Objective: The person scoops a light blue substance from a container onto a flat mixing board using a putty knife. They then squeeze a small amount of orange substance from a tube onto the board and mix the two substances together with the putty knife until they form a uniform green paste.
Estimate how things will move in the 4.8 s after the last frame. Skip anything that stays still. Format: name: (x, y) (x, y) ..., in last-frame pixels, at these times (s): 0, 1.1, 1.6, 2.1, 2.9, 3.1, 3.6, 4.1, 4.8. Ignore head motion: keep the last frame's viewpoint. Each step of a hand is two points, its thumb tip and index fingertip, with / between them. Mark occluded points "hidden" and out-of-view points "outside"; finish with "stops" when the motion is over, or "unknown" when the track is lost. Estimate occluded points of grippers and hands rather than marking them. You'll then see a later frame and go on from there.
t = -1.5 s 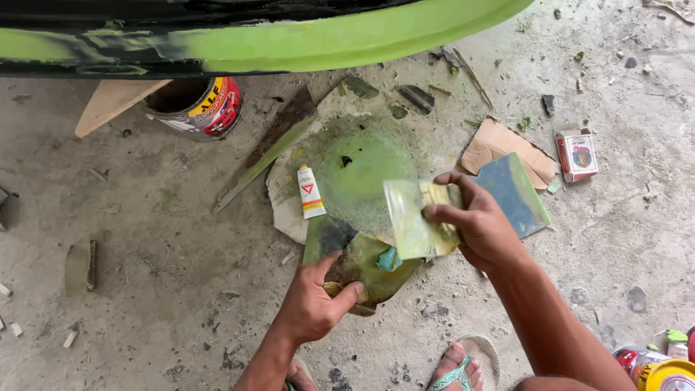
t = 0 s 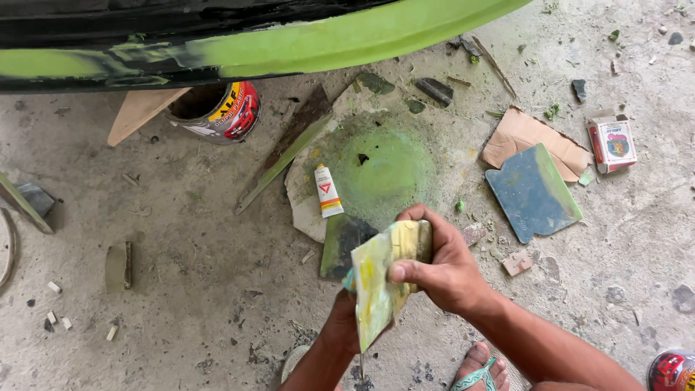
stained square metal mixing board: (353, 299) (373, 255) (389, 269) (375, 268) (352, 234) (354, 230) (358, 247) (365, 245) (383, 263)
wide putty knife with yellowish grip: (391, 274) (424, 223) (434, 230) (428, 228) (391, 235) (390, 232) (398, 247) (404, 236) (434, 220)
left hand: (362, 278)/(392, 266) (376, 271)/(374, 244) (392, 277)/(395, 267) (377, 280)/(377, 262) (364, 257)/(360, 231) (362, 257)/(351, 232) (362, 257)/(354, 235) (364, 264)/(356, 242) (381, 282)/(376, 257)
right hand: (393, 272)/(401, 239) (416, 218)/(429, 222) (435, 232)/(443, 235) (433, 237)/(420, 241) (422, 258)/(384, 231) (423, 256)/(383, 229) (424, 259)/(384, 230) (423, 254)/(393, 225) (445, 230)/(426, 230)

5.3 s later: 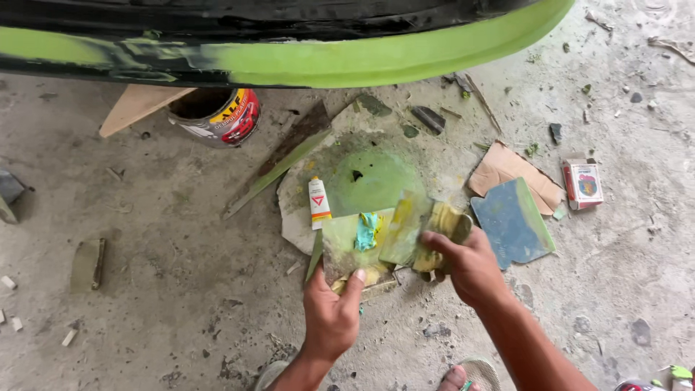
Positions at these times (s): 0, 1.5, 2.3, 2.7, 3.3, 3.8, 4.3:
stained square metal mixing board: (358, 250) (351, 251) (353, 253) (358, 256) (351, 256) (362, 260) (378, 279)
wide putty knife with yellowish grip: (424, 234) (397, 240) (390, 245) (400, 246) (392, 265) (405, 257) (437, 256)
left hand: (360, 270)/(353, 243) (357, 265)/(354, 248) (361, 276)/(352, 245) (363, 274)/(360, 250) (357, 273)/(354, 250) (359, 279)/(355, 255) (375, 294)/(375, 277)
right hand: (424, 238)/(424, 243) (421, 260)/(391, 230) (419, 278)/(384, 242) (416, 269)/(390, 238) (421, 281)/(386, 246) (424, 281)/(391, 247) (461, 273)/(433, 264)

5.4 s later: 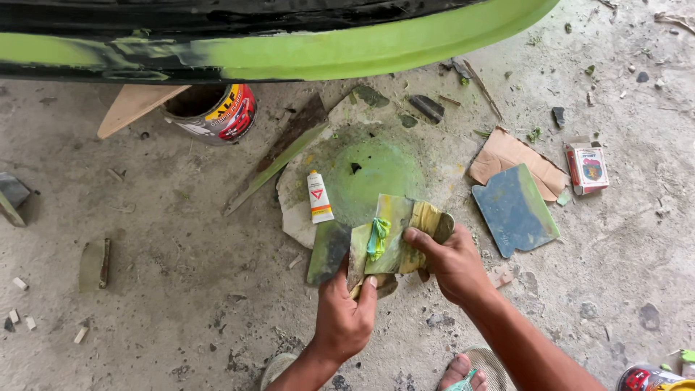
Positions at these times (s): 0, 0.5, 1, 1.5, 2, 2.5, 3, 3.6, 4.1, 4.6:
stained square metal mixing board: (363, 261) (358, 260) (347, 245) (345, 237) (343, 247) (347, 243) (369, 264) (353, 247) (366, 261) (358, 262)
wide putty knife with yellowish grip: (405, 235) (413, 243) (433, 218) (382, 252) (386, 256) (388, 249) (428, 227) (453, 216) (411, 236) (415, 243)
left hand: (373, 278)/(368, 247) (362, 274)/(361, 252) (349, 264)/(351, 251) (350, 263)/(349, 244) (347, 264)/(346, 245) (346, 263)/(345, 245) (364, 282)/(366, 266) (352, 268)/(350, 243) (377, 280)/(375, 252) (363, 273)/(364, 247)
right hand: (404, 236)/(419, 246) (423, 245)/(407, 249) (440, 225)/(419, 203) (406, 261)/(377, 236) (408, 260)/(379, 233) (412, 264)/(384, 238) (434, 225)/(413, 219) (457, 220)/(456, 211) (408, 235)/(412, 240) (427, 246)/(407, 250)

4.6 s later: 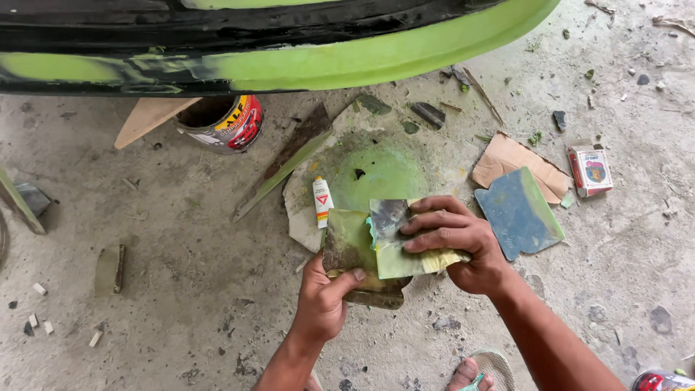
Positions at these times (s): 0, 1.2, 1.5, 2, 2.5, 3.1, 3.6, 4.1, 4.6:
stained square metal mixing board: (361, 258) (343, 240) (341, 236) (349, 246) (362, 259) (347, 238) (359, 247) (367, 253) (362, 257)
wide putty knife with yellowish grip: (415, 239) (383, 228) (381, 248) (392, 251) (422, 229) (430, 216) (436, 220) (415, 230) (418, 237)
left hand: (365, 269)/(366, 244) (349, 259)/(348, 237) (352, 262)/(353, 240) (351, 262)/(345, 239) (364, 272)/(362, 248) (350, 261)/(343, 232) (355, 267)/(349, 240) (377, 269)/(378, 246) (372, 271)/(370, 248)
right hand: (426, 241)/(407, 245) (412, 259)/(378, 223) (402, 256)/(376, 231) (425, 273)/(386, 233) (438, 238)/(418, 235) (436, 218)/(443, 225) (438, 215)/(439, 225) (415, 225)/(433, 225) (430, 247)/(414, 245)

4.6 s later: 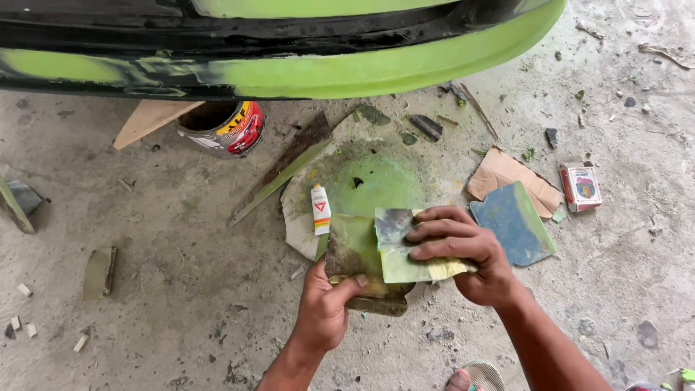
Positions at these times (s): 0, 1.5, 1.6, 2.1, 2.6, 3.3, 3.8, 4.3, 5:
stained square metal mixing board: (363, 264) (346, 248) (350, 254) (353, 255) (366, 271) (362, 267) (365, 255) (370, 274) (366, 262)
wide putty knife with yellowish grip: (419, 245) (385, 245) (390, 260) (394, 259) (430, 251) (439, 247) (428, 238) (408, 244) (448, 220)
left hand: (372, 279)/(371, 255) (358, 269)/(355, 243) (353, 268)/(351, 247) (356, 270)/(353, 244) (367, 285)/(370, 263) (352, 281)/(349, 256) (367, 278)/(366, 252) (383, 286)/(385, 261) (362, 281)/(366, 270)
right hand: (431, 256)/(415, 254) (415, 273)/(384, 237) (422, 280)/(385, 243) (421, 278)/(390, 243) (446, 262)/(427, 258) (444, 244)/(441, 249) (426, 240)/(456, 260) (412, 247)/(426, 247) (447, 223)/(430, 213)

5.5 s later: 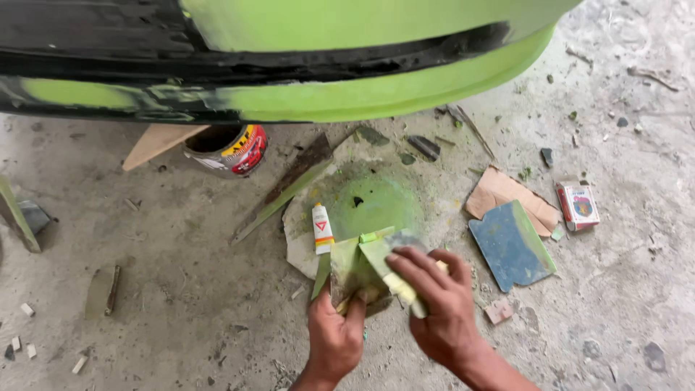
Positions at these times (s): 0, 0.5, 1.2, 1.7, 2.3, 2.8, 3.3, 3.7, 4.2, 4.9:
stained square metal mixing board: (354, 272) (353, 274) (364, 287) (365, 291) (338, 272) (356, 282) (362, 322) (367, 315) (367, 275) (371, 285)
wide putty knife with yellowish grip: (394, 269) (390, 267) (429, 263) (453, 242) (445, 241) (444, 252) (412, 248) (417, 283) (428, 258) (429, 267)
left hand: (358, 288)/(353, 264) (355, 288)/(356, 266) (364, 301)/(364, 278) (357, 304)/(359, 282) (333, 291)/(327, 261) (353, 298)/(350, 272) (357, 313)/(370, 327) (362, 302)/(384, 282) (368, 297)/(366, 276) (374, 298)/(371, 271)
right hand: (414, 285)/(392, 257) (421, 293)/(387, 257) (446, 269)/(429, 267) (458, 253)/(449, 236) (455, 254)/(446, 244) (455, 251)/(455, 261) (414, 253)/(412, 244) (419, 280)/(408, 272) (429, 259)/(431, 256) (439, 273)/(423, 267)

